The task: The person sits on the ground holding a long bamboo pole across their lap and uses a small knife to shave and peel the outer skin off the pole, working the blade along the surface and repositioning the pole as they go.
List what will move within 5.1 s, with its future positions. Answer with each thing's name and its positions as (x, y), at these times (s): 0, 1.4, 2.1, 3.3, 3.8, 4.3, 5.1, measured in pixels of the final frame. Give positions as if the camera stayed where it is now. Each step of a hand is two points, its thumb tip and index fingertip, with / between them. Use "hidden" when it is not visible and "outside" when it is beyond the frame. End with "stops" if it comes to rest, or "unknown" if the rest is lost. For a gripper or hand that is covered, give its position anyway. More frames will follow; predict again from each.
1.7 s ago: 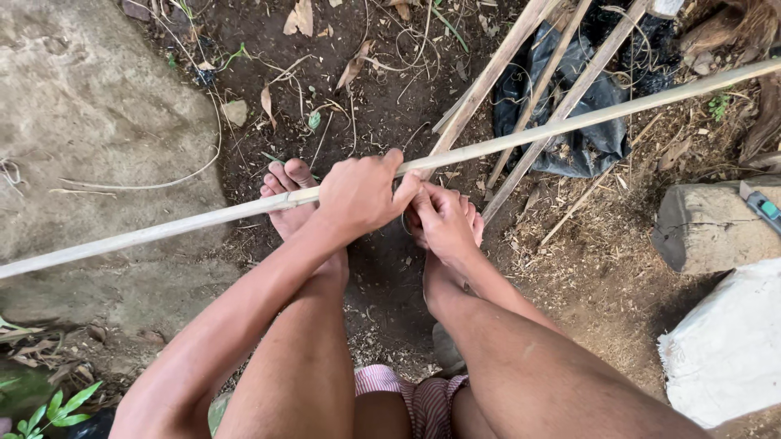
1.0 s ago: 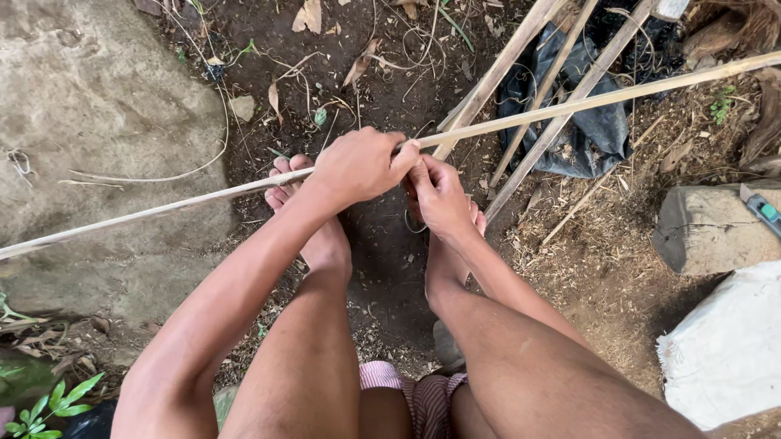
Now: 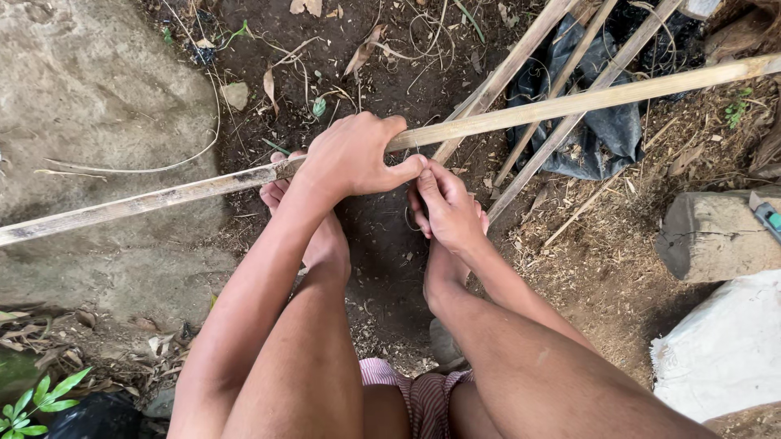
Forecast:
small black-handled knife: (421, 195) (424, 193) (429, 193) (421, 172) (433, 179) (427, 174) (462, 172)
left hand: (417, 161)/(390, 144) (416, 146)/(395, 148) (422, 138)/(402, 148) (407, 152)/(399, 149) stops
right hand: (422, 168)/(406, 176) (423, 164)/(413, 177) (425, 162)/(413, 176) (420, 165)/(408, 173) (423, 182)/(416, 175) (424, 174)/(412, 172) (435, 165)/(438, 174)

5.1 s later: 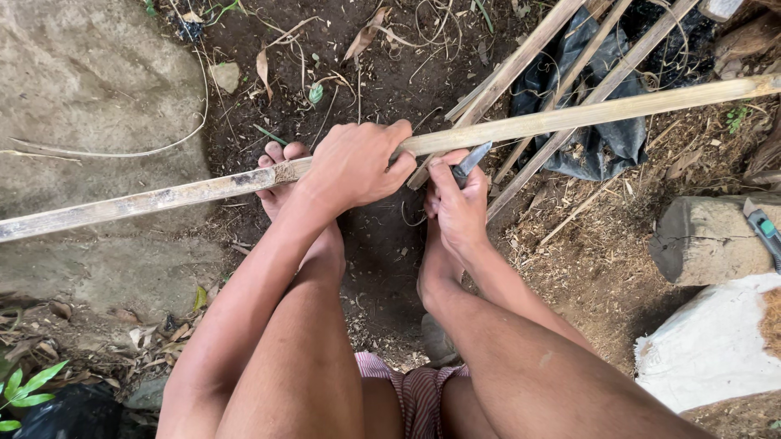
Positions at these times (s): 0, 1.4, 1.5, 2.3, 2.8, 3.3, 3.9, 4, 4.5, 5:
long bamboo strip: (415, 145) (427, 143) (428, 143) (420, 141) (395, 139) (383, 146) (416, 144) (401, 146) (418, 144) (414, 146)
small black-handled knife: (464, 168) (451, 183) (464, 169) (596, 139) (676, 128) (596, 147) (530, 154) (513, 169) (428, 205) (432, 205)
left hand: (408, 151)/(396, 144) (408, 158)/(408, 154) (407, 159)/(408, 155) (394, 155)/(396, 152) (364, 142)/(361, 134) (305, 123)/(315, 123) (290, 162)/(291, 141) (291, 157)/(292, 142) (410, 138)/(400, 118) (412, 114)/(393, 156)
right hand: (436, 159)/(438, 169) (441, 182)/(452, 163) (454, 172)/(471, 148) (602, 116)/(595, 110) (686, 99)/(667, 97) (588, 133)/(588, 126) (508, 145)/(534, 118) (490, 165)/(509, 146) (433, 183)/(416, 204) (439, 179)/(419, 204)

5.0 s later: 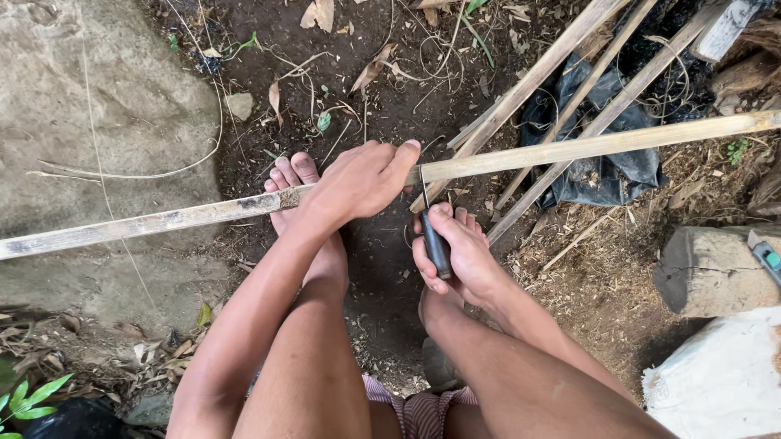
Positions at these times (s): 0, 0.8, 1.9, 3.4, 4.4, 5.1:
small black-handled knife: (432, 232) (435, 229) (435, 228) (430, 220) (425, 195) (430, 207)
left hand: (413, 145)/(395, 183) (411, 144)/(399, 189) (413, 146)/(395, 188) (412, 185)/(399, 185) stops
right hand: (439, 206)/(420, 230) (441, 205)/(421, 230) (439, 205)/(421, 229) (435, 197)/(419, 218) (430, 187)/(418, 210) (432, 211)/(422, 231)

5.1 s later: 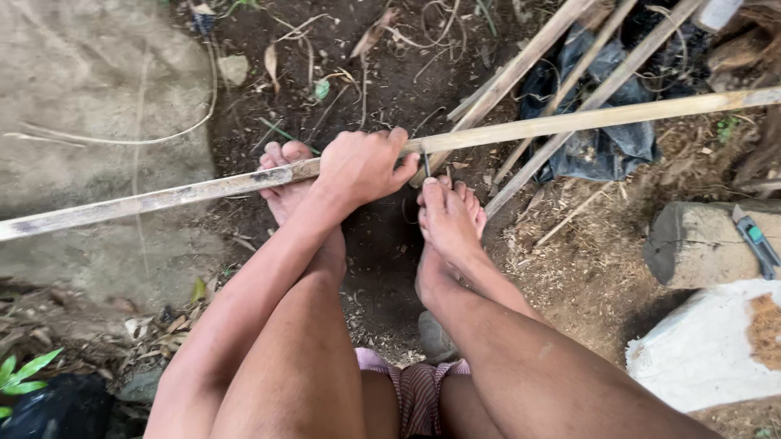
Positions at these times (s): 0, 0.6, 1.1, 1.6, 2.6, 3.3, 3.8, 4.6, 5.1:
small black-handled knife: (428, 180) (431, 186) (431, 189) (432, 195) (439, 213) (462, 230) (451, 211) (430, 178) (431, 179)
left hand: (416, 155)/(393, 148) (423, 153)/(398, 143) (426, 160)/(399, 148) (441, 157)/(406, 156) (456, 156)/(405, 179) (428, 178)/(411, 158) (423, 165)/(414, 152) (421, 163)/(407, 154) (422, 161)/(406, 152)
right hand: (430, 184)/(420, 205) (434, 177)/(422, 199) (434, 179)/(424, 197) (435, 180)/(427, 198) (423, 164)/(426, 176) (459, 208)/(456, 217) (450, 183)/(438, 209) (430, 166)/(425, 201) (431, 173)/(426, 204)

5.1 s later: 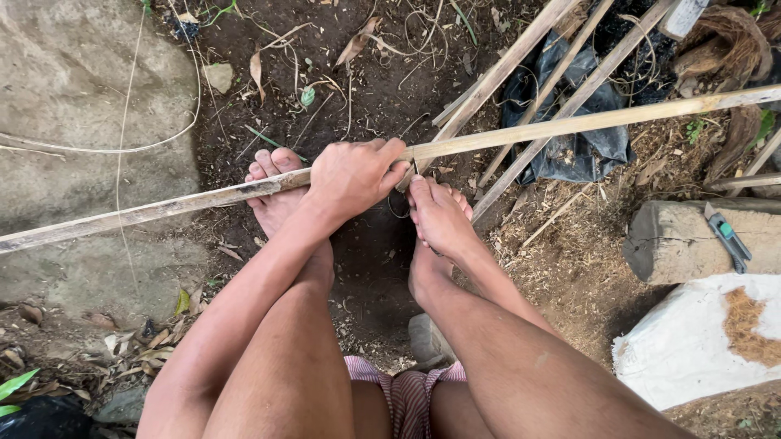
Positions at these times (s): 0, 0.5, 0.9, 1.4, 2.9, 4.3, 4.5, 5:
right hand: (417, 177)/(414, 208) (422, 180)/(416, 211) (415, 168)/(409, 199) (416, 167)/(409, 198) (421, 174)/(411, 199) (417, 170)/(409, 194) stops

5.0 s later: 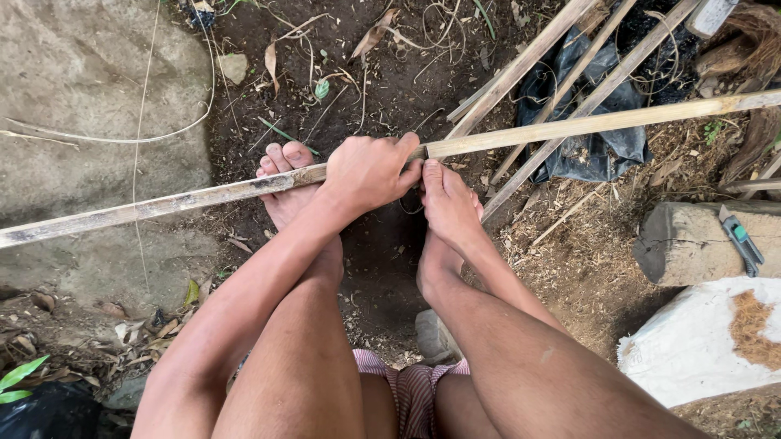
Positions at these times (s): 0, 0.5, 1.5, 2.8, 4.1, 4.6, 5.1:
small black-handled knife: (426, 165) (426, 158) (426, 167) (451, 194) (432, 177) stops
right hand: (429, 158)/(420, 188) (431, 153)/(424, 188) (433, 161)/(424, 202) (440, 200)/(433, 191) (433, 177)/(424, 194) stops

